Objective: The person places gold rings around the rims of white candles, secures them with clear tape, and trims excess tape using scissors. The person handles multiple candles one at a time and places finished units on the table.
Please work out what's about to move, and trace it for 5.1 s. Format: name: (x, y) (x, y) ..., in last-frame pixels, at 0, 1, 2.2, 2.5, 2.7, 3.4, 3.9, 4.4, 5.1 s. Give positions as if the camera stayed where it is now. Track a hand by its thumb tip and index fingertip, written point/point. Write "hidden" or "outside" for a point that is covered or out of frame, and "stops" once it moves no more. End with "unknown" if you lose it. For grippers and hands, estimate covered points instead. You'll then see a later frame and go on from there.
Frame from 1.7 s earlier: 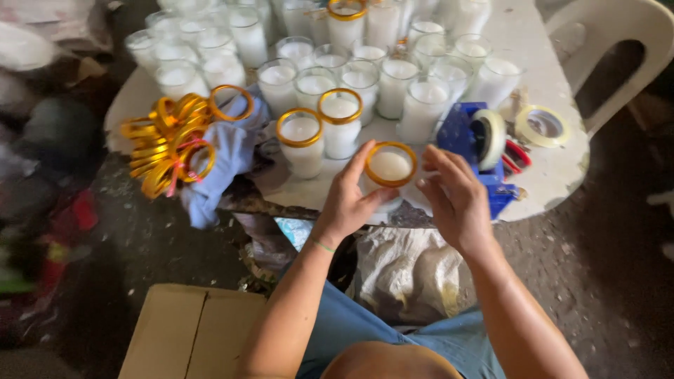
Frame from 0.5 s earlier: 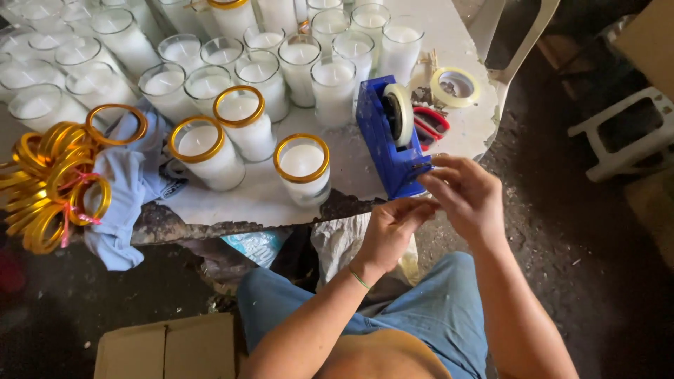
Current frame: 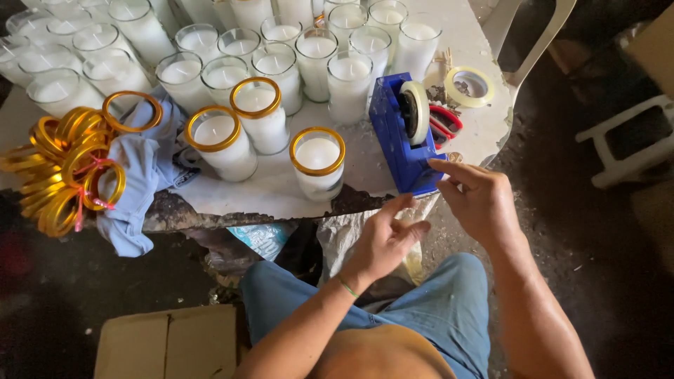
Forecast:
white glass candle with gold rim: (318, 164) (318, 164) (313, 181) (299, 173) (302, 173) (292, 176) (294, 178) (294, 173) (265, 151)
left hand: (428, 231)/(413, 207) (267, 164)/(273, 153) (332, 214)/(311, 151) (320, 196)/(267, 143) (325, 192)/(273, 144) (322, 192)/(273, 141) (314, 207)/(280, 141) (317, 193)/(272, 142) (277, 173)/(253, 179)
right hand: (441, 184)/(432, 165) (391, 227)/(393, 196) (334, 164)/(320, 156) (306, 196)/(295, 181) (327, 223)/(317, 206) (328, 183)/(326, 162) (320, 168)/(327, 148) (317, 156)/(311, 141) (336, 109)/(351, 70)

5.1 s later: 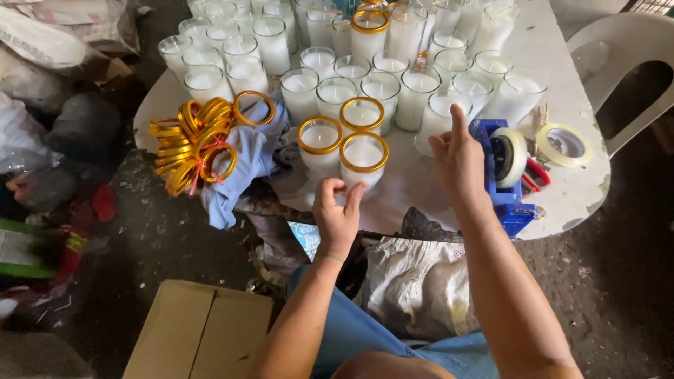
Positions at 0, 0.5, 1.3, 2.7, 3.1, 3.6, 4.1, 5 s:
white glass candle with gold rim: (362, 163) (378, 159) stops
white glass candle: (440, 119) (445, 129) (422, 185) stops
gold ring: (253, 107) (253, 107) (253, 107) (360, 234) (370, 238) (377, 269) (353, 245) (406, 251)
left hand: (366, 185)/(343, 186) (363, 182)/(355, 200) (279, 133)/(281, 134) (344, 238)/(339, 230) (351, 234)/(359, 236) (377, 249)/(379, 239) (357, 226)/(355, 218) (412, 230)/(414, 231)
right hand: (433, 139)/(456, 107) (439, 165)/(438, 157) (443, 256)/(442, 233) (377, 233)/(377, 226) (396, 236)/(390, 230) (403, 246)/(397, 234) (413, 296)/(390, 286) (420, 240)/(414, 230)

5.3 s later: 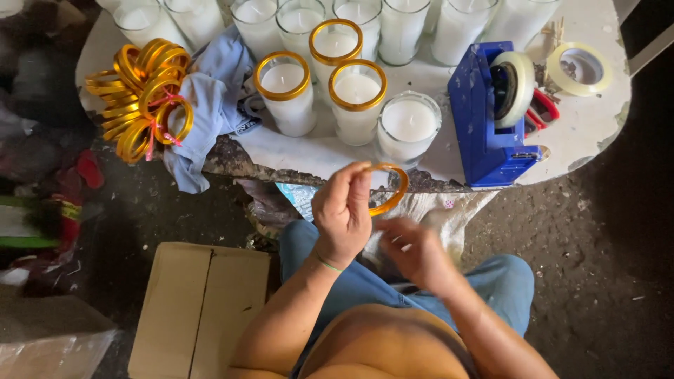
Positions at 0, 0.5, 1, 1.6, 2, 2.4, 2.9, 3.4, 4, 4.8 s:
white glass candle: (406, 128) (406, 128) (406, 128) (406, 128) (406, 128) (406, 128) (406, 128) (406, 128) (426, 141) (422, 139)
gold ring: (383, 189) (407, 192) (412, 212) (399, 202) (403, 198) (401, 199) (410, 206) (425, 118) (425, 131) (417, 128)
left hand: (359, 177)/(369, 167) (410, 231)/(415, 218) (425, 231)/(413, 188) (425, 231)/(399, 172) (417, 215)/(403, 167) (414, 224)/(398, 160) (390, 203)/(392, 186) (407, 159)/(380, 113) (442, 172)/(414, 101) (444, 166)/(406, 109)
right hand: (382, 238)/(376, 224) (407, 229)/(412, 213) (418, 216)/(415, 225) (420, 211)/(418, 215) (428, 206)/(424, 211) (428, 216)/(437, 198) (430, 207)/(432, 189) (444, 91)/(441, 85) (454, 108)/(440, 92) (442, 106)/(419, 95)

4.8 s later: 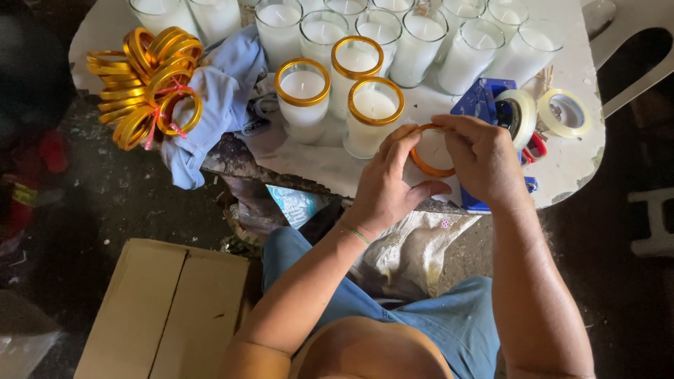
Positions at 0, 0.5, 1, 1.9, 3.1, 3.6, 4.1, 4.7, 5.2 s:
white glass candle: (430, 160) (428, 158) (429, 160) (434, 159) (417, 171) (374, 186) (374, 191) (371, 180) (374, 187)
gold ring: (436, 149) (434, 148) (435, 150) (444, 150) (425, 164) (347, 196) (348, 211) (346, 202) (348, 205)
red-handled scissors: (534, 147) (534, 147) (534, 147) (534, 147) (585, 216) (415, 261) (427, 239) (434, 226) (423, 227)
left hand: (451, 188)/(421, 131) (441, 191)/(410, 115) (446, 188)/(424, 125) (455, 172)/(458, 118) (424, 187)/(455, 133) (374, 214)/(339, 160) (368, 222)/(348, 186) (365, 214)/(345, 183) (383, 230)/(337, 173)
right hand: (454, 132)/(432, 119) (451, 131)/(434, 115) (456, 129)/(437, 124) (589, 139)/(602, 127) (571, 229)/(561, 186) (406, 260)/(420, 218) (375, 258)/(376, 218) (405, 215)/(407, 203) (410, 237)/(424, 199)

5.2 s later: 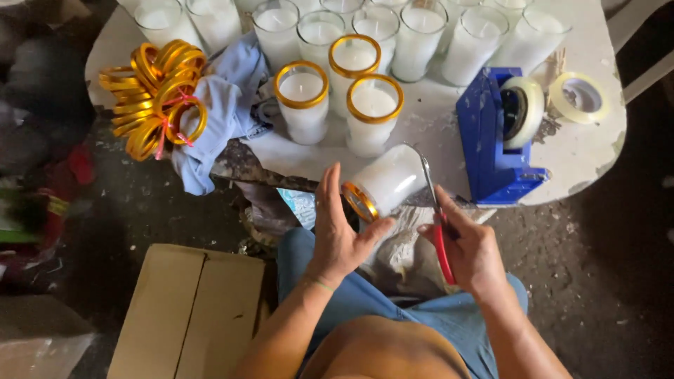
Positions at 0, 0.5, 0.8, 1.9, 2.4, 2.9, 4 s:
white glass candle: (385, 182) (391, 183) (395, 188) (391, 172) (387, 179) (394, 176) (450, 165)
gold ring: (360, 201) (365, 204) (369, 211) (365, 195) (362, 201) (370, 200) (454, 156)
red-handled scissors: (438, 221) (442, 229) (434, 234) (403, 242) (454, 218) (456, 208) (580, 173)
left hand: (396, 226)/(348, 170) (390, 213)/(359, 174) (392, 218)/(365, 180) (387, 208)/(357, 172) (386, 206)/(357, 168) (384, 209)/(363, 175) (466, 194)/(449, 124)
right hand: (425, 231)/(438, 192) (444, 202)/(448, 200) (445, 216)/(447, 196) (400, 252)/(403, 216) (434, 214)/(451, 178) (446, 221)/(453, 184) (578, 188)/(590, 171)

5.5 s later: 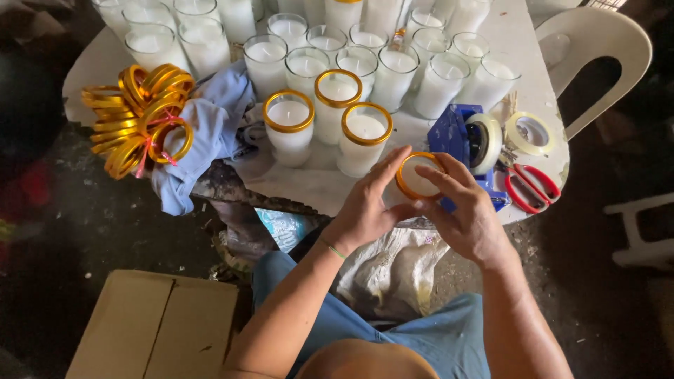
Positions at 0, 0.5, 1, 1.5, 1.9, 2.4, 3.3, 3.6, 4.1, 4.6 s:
red-handled scissors: (523, 182) (523, 182) (523, 182) (523, 182) (522, 177) (513, 177) (662, 219) (523, 282) (468, 269) (449, 241)
left hand: (422, 210)/(404, 141) (426, 213)/(407, 145) (424, 210)/(417, 160) (416, 209)/(428, 156) (416, 212)/(442, 175) (418, 211)/(439, 176) (500, 263)/(520, 200) (506, 295)/(526, 270) (441, 298)/(447, 289) (431, 183)/(443, 174)
right hand: (415, 205)/(423, 166) (412, 201)/(426, 199) (422, 203)/(435, 201) (422, 205)/(442, 182) (547, 191)/(551, 173) (535, 199)/(541, 198) outside (623, 322)/(633, 296) (457, 282)/(444, 257) (435, 243)/(436, 235)

